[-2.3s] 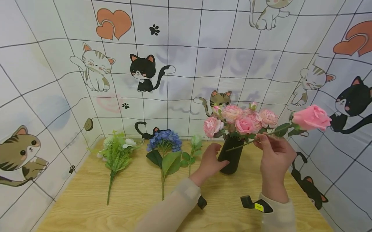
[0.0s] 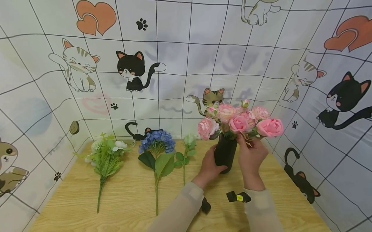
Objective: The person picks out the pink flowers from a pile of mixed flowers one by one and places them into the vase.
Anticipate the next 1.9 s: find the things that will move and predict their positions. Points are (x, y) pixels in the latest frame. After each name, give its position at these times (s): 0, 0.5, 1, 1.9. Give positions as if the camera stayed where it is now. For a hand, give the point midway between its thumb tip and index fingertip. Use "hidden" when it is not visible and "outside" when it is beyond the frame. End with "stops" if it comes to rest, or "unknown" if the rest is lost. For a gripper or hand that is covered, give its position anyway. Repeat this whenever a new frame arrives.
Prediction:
single pink rose with stem: (264, 130) (259, 131) (275, 127) (243, 132)
right hand: (243, 132) (240, 132) (249, 129) (235, 137)

